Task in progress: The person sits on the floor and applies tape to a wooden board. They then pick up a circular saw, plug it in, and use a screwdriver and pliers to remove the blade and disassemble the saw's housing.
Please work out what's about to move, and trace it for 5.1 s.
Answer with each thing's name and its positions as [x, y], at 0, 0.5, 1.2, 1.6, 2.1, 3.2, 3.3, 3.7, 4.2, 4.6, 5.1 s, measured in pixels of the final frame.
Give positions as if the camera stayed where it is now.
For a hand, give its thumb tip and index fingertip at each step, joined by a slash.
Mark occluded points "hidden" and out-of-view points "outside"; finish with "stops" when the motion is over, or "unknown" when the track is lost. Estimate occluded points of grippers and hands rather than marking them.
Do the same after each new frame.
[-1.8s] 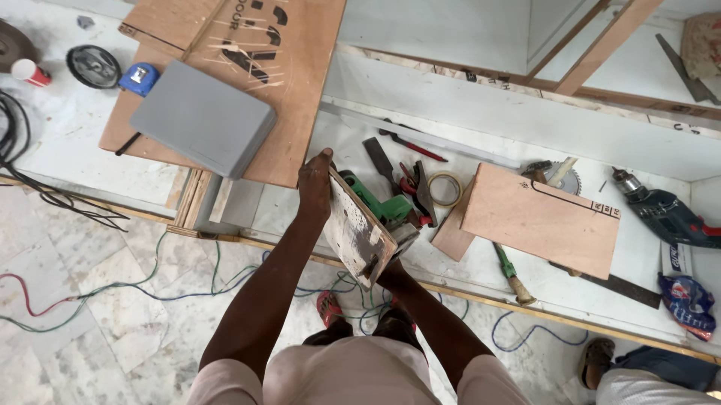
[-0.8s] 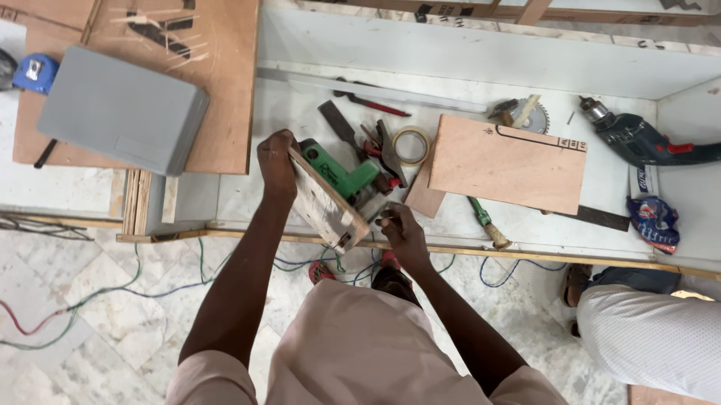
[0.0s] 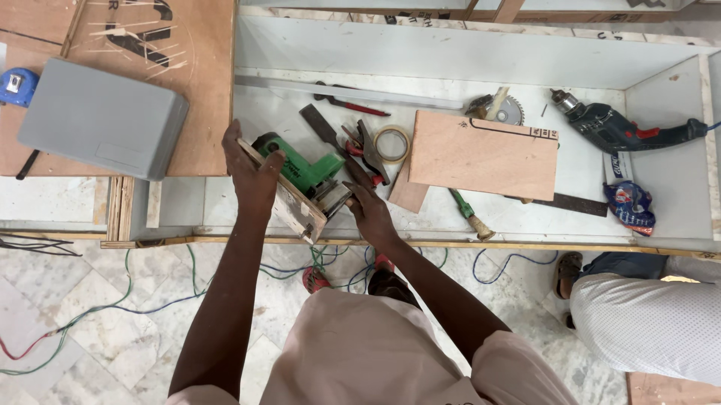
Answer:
red-handled pincers: [350, 105] [350, 105] [340, 109] [310, 65] [419, 231] [579, 323] [588, 341] [580, 326] [474, 274] [274, 394] outside
left hand: [280, 154]/[239, 122] [293, 173]/[239, 143] [300, 182]/[246, 157] [302, 182]/[245, 156] [398, 274]/[394, 245] [571, 175]/[579, 156] [556, 152]/[556, 137] [552, 179]/[560, 157] [460, 275]/[449, 276] [267, 383]/[283, 368] outside
right hand: [349, 201]/[347, 183] [381, 167]/[381, 163] [353, 117]/[355, 109] [326, 75]/[341, 80] [441, 253]/[419, 253] [560, 327]/[557, 317] [567, 344]/[565, 336] [563, 331]/[559, 319] [487, 295]/[477, 285] [304, 388]/[287, 377] outside

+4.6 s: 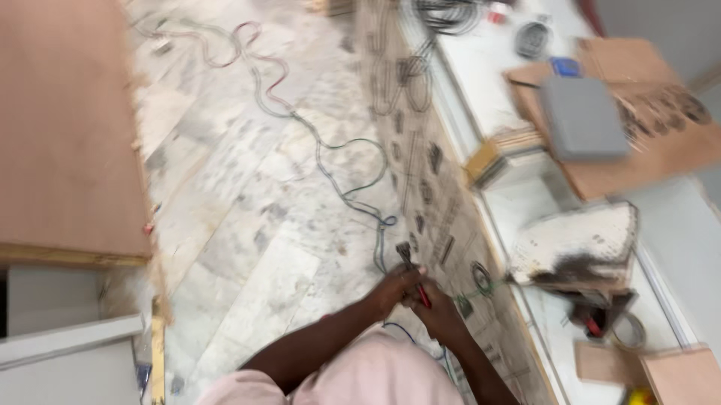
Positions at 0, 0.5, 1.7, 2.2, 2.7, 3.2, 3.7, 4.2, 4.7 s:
red-handled pincers: [413, 276] [301, 164] outside outside [141, 41] [162, 51] [162, 50] [154, 46] outside
green, blue and red power cord: [315, 137] [315, 137] [315, 137] [315, 137] [315, 137] [178, 15] [182, 16] [342, 157] [342, 157]
left hand: [423, 268]/[423, 278] [309, 158]/[308, 161] outside outside [147, 37]/[141, 39] [169, 46]/[160, 51] [169, 47]/[158, 50] [162, 42]/[152, 45] outside
right hand: [412, 301]/[412, 284] [308, 185]/[311, 184] outside outside [151, 3]/[147, 3] [165, 35]/[165, 37] [170, 38]/[173, 36] [168, 2]/outside outside

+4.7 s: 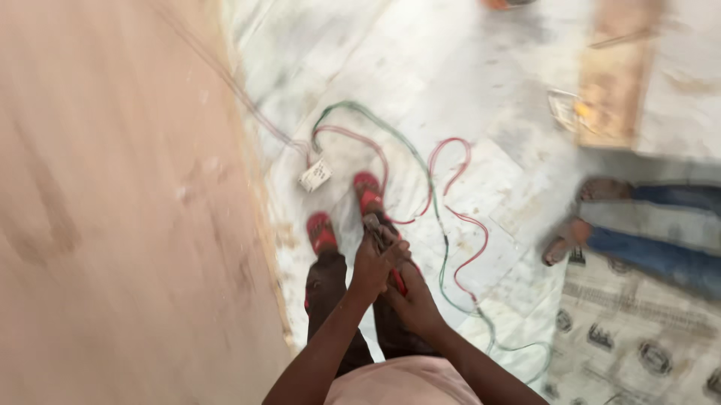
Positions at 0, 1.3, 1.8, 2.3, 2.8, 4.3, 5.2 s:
red-handled pincers: [385, 250] outside outside outside outside outside outside
left hand: [402, 240]/[390, 230] outside outside outside outside outside outside
right hand: [384, 287]/[389, 267] outside outside outside outside outside outside

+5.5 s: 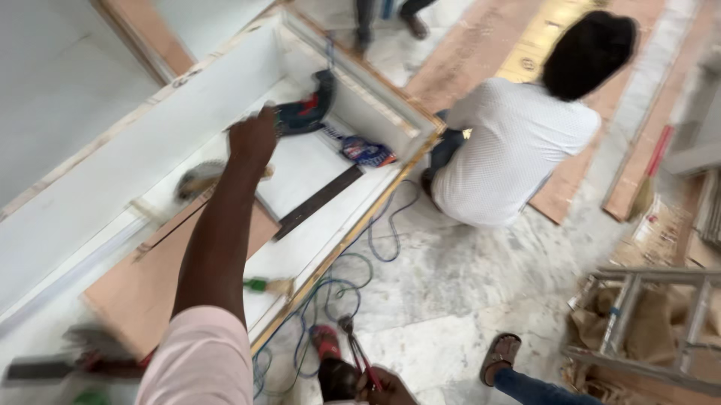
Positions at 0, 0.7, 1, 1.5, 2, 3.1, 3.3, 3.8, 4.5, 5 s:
red-handled pincers: [359, 353] outside outside outside outside outside outside outside outside outside
long screwdriver with green handle and yellow shaft: [207, 217] outside hidden outside outside outside outside outside outside outside
left hand: [266, 121]/[265, 114] outside unknown
right hand: [364, 392]/[363, 383] outside outside outside outside outside outside outside outside outside

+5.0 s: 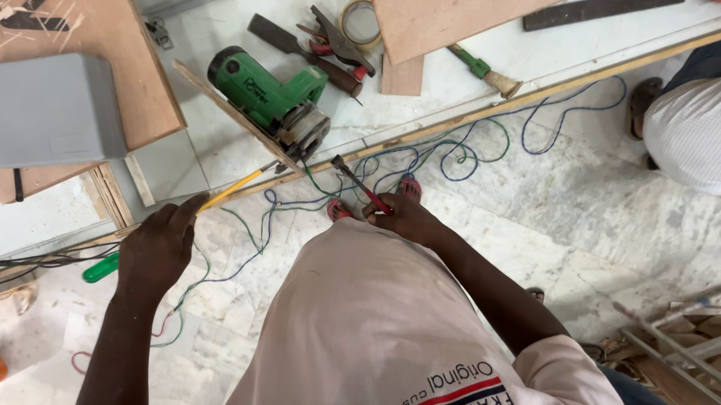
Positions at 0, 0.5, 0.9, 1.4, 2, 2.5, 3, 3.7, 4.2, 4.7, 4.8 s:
green circular saw with wooden base plate: [265, 107] [265, 107] [265, 107] [265, 107] [265, 107] [265, 107] [263, 98] [278, 83] [279, 90] [272, 75] [256, 70]
red-handled pincers: [360, 186] [355, 181] [335, 179] [334, 180] [338, 178] [336, 170] [337, 166] [313, 153] [312, 163] [317, 157] [311, 150]
long screwdriver with green handle and yellow shaft: [189, 216] [184, 198] [167, 175] [168, 165] [173, 194] [193, 199] [242, 166] [229, 120] [233, 122] [243, 144] [236, 178]
left hand: [194, 221]/[201, 198] [188, 203]/[204, 180] [178, 187]/[198, 162] [177, 180]/[195, 156] [181, 198]/[194, 178] [203, 193]/[205, 190] [263, 163]/[257, 154] [247, 108]/[247, 100] [244, 112]/[242, 95] [241, 163]/[236, 132] [241, 176]/[240, 142]
right hand: [370, 220]/[369, 214] [371, 213]/[366, 207] [351, 207]/[343, 209] [352, 209]/[341, 204] [357, 195]/[351, 200] [358, 189]/[350, 195] [352, 183]/[344, 188] [308, 144]/[301, 157] [307, 146]/[297, 160] [322, 143]/[315, 159] [322, 140]/[316, 158]

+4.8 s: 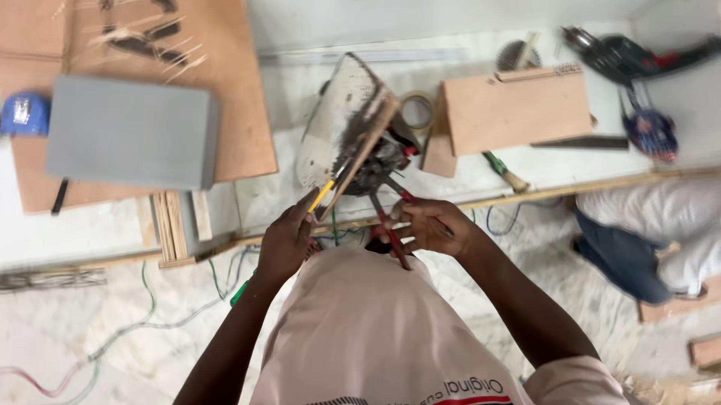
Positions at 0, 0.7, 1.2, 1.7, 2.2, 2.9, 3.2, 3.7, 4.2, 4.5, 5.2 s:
green circular saw with wooden base plate: [355, 135] [359, 131] [355, 132] [354, 130] [353, 127] [352, 128] [345, 128] [341, 127] [336, 120] [327, 120] [320, 106]
red-handled pincers: [394, 210] [416, 199] [412, 198] [412, 198] [408, 198] [410, 200] [405, 199] [403, 201] [398, 203] [398, 197] [397, 176]
long screwdriver with green handle and yellow shaft: [302, 220] [325, 215] [273, 250] [258, 225] [263, 235] [270, 253] [291, 265] [297, 266] [293, 261] [289, 262] [283, 240]
left hand: [307, 219]/[313, 189] [326, 233]/[323, 198] [305, 232]/[310, 203] [305, 213]/[311, 192] [300, 224]/[307, 194] [297, 238]/[307, 204] [308, 253]/[314, 215] [324, 225]/[333, 203] [315, 225]/[326, 205] [314, 224]/[323, 205] [315, 208]/[324, 191]
right hand: [407, 205]/[398, 218] [429, 196]/[420, 210] [426, 197]/[418, 210] [425, 200]/[418, 212] [422, 201]/[414, 212] [424, 199]/[414, 211] [422, 201]/[411, 214] [418, 204]/[405, 213] [411, 216]/[400, 217] [408, 215]/[401, 217] [407, 197]/[402, 200]

